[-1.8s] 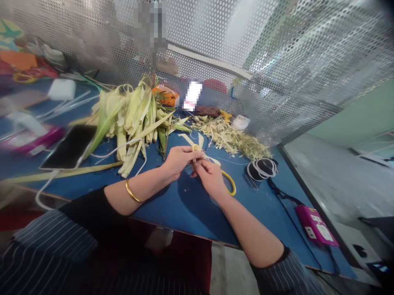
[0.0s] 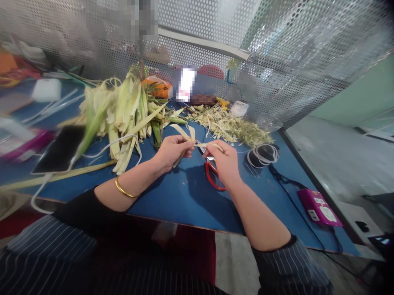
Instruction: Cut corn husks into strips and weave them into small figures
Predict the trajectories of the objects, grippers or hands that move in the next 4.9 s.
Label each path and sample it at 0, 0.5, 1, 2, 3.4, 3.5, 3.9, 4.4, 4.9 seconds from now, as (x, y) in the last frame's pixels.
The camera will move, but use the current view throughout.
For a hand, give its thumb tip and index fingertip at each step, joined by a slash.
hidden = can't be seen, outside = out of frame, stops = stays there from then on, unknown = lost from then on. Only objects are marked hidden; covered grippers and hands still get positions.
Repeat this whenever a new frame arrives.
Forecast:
woven corn husk strips: (193, 143) (199, 152) (200, 156) (203, 162) (202, 162) (202, 161) (195, 146) stops
left hand: (197, 142)/(194, 145) (204, 148)/(201, 157) (205, 159)/(197, 164) (210, 161)/(202, 170) (207, 168)/(200, 176) (208, 167)/(201, 174) (200, 142)/(198, 151) (200, 147)/(197, 151) (198, 141)/(197, 150)
right hand: (210, 144)/(208, 148) (202, 147)/(203, 150) (205, 145)/(208, 146) (209, 142)/(205, 146) (199, 150)/(205, 159) (200, 149)/(203, 157) (199, 151)/(203, 160) (200, 154)/(203, 164) (202, 148)/(202, 158)

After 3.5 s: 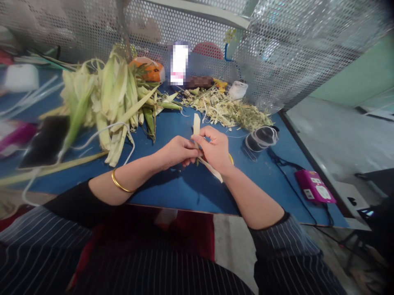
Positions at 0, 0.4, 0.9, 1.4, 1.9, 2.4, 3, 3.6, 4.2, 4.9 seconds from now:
woven corn husk strips: (198, 147) (190, 132) (191, 132) (191, 131) (196, 140) (190, 128) (190, 130) (187, 126) (192, 132) (192, 135)
left hand: (204, 153)/(196, 160) (194, 127)/(193, 137) (195, 132)/(192, 137) (192, 126)/(191, 136) (199, 141)/(196, 146) (195, 132)/(194, 129) (194, 135)/(193, 130) (190, 126)/(189, 128) (195, 131)/(188, 137) (198, 133)/(191, 142)
right hand: (195, 134)/(199, 142) (194, 136)/(199, 146) (194, 140)/(199, 150) (198, 134)/(198, 145) (199, 132)/(201, 139) (198, 134)/(200, 141) (190, 143)/(190, 151) (192, 133)/(190, 140) (198, 131)/(199, 135) (197, 130)/(198, 137)

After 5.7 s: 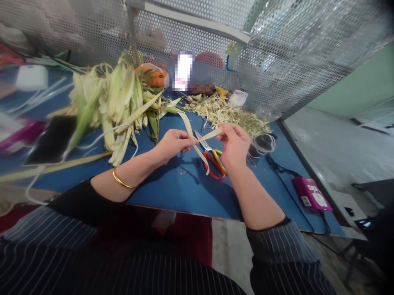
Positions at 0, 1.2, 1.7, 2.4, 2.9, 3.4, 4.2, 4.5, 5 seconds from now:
woven corn husk strips: (196, 142) (193, 135) (199, 148) (191, 137) (192, 135) (189, 133) (195, 137) (196, 136) (189, 135)
left hand: (199, 141)/(196, 147) (194, 135)/(195, 135) (202, 154)/(195, 162) (195, 139)/(197, 139) (195, 136)/(196, 137) (194, 134)/(193, 133) (198, 139)/(198, 138) (200, 143)/(199, 140) (193, 136)/(193, 135)
right hand: (225, 124)/(220, 126) (200, 137)/(199, 143) (194, 143)/(198, 145) (196, 142)/(195, 144) (197, 141)/(195, 142) (194, 145)/(188, 142) (199, 139)/(201, 144) (200, 139)/(204, 143) (197, 142)/(189, 141)

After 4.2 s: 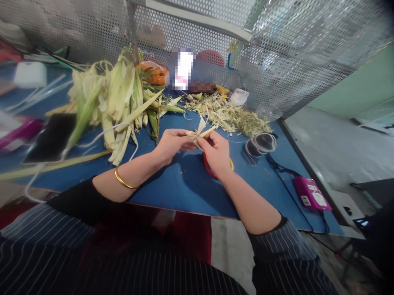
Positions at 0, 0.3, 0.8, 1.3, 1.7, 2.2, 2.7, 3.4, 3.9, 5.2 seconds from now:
woven corn husk strips: (196, 136) (197, 135) (190, 134) (197, 138) (196, 139) (193, 134) (194, 135) (196, 141) (200, 149) (196, 143)
left hand: (198, 138)/(199, 137) (201, 142)/(200, 139) (194, 135)/(193, 134) (196, 145)/(200, 144) (199, 146)/(199, 144) (195, 138)/(193, 140) (194, 139)/(195, 141) (195, 144)/(198, 145) (196, 151)/(198, 155) (202, 148)/(192, 154)
right hand: (200, 138)/(201, 143) (201, 138)/(204, 142) (198, 141)/(190, 140) (203, 138)/(202, 141) (201, 140)/(202, 143) (206, 137)/(202, 134) (204, 134)/(202, 139) (198, 141)/(202, 149) (200, 139)/(201, 144) (202, 133)/(201, 140)

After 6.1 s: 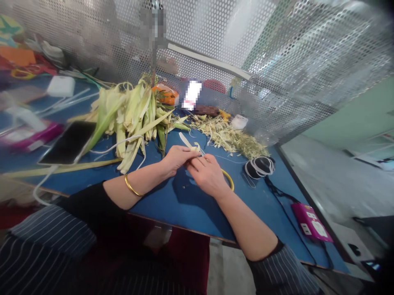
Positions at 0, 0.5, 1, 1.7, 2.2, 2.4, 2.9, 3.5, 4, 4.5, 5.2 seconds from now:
woven corn husk strips: (195, 152) (194, 148) (196, 148) (196, 150) (200, 158) (200, 159) (203, 166) (203, 160) (199, 149) (198, 149) (198, 152)
left hand: (204, 154)/(198, 158) (200, 150)/(198, 150) (202, 153)/(199, 152) (199, 148)/(198, 151) (207, 161)/(201, 164) (206, 163)/(201, 165) (209, 167)/(197, 173) (207, 158)/(205, 165) (203, 153)/(204, 153) (201, 152)/(202, 151) (201, 153)/(197, 156)
right hand: (191, 167)/(187, 165) (190, 171)/(188, 173) (203, 155)/(201, 160) (204, 152)/(203, 161) (205, 153)/(207, 158) (209, 151)/(210, 156) (202, 155)/(204, 161) (215, 148)/(211, 150) (197, 159)/(198, 167) (206, 154)/(206, 154) (203, 160)/(204, 168)

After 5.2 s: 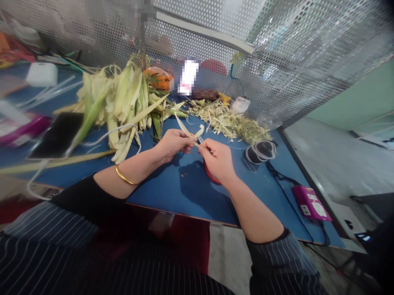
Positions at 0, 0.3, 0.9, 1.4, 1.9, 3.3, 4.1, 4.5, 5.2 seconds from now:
woven corn husk strips: (195, 139) (194, 140) (197, 149) (201, 152) (195, 145) (192, 139) stops
left hand: (198, 140)/(194, 143) (198, 134)/(196, 143) (202, 151)/(198, 155) (203, 156)/(197, 162) (198, 138)/(199, 148) (197, 138)/(193, 142) (195, 138)/(190, 142) (195, 139)/(192, 143) (197, 141)/(192, 142)
right hand: (200, 147)/(202, 156) (206, 136)/(202, 146) (207, 139)/(206, 141) (201, 143)/(205, 150) (215, 130)/(211, 135) (200, 143)/(199, 148) (198, 144)/(197, 148) (197, 145)/(197, 150) (201, 144)/(200, 149)

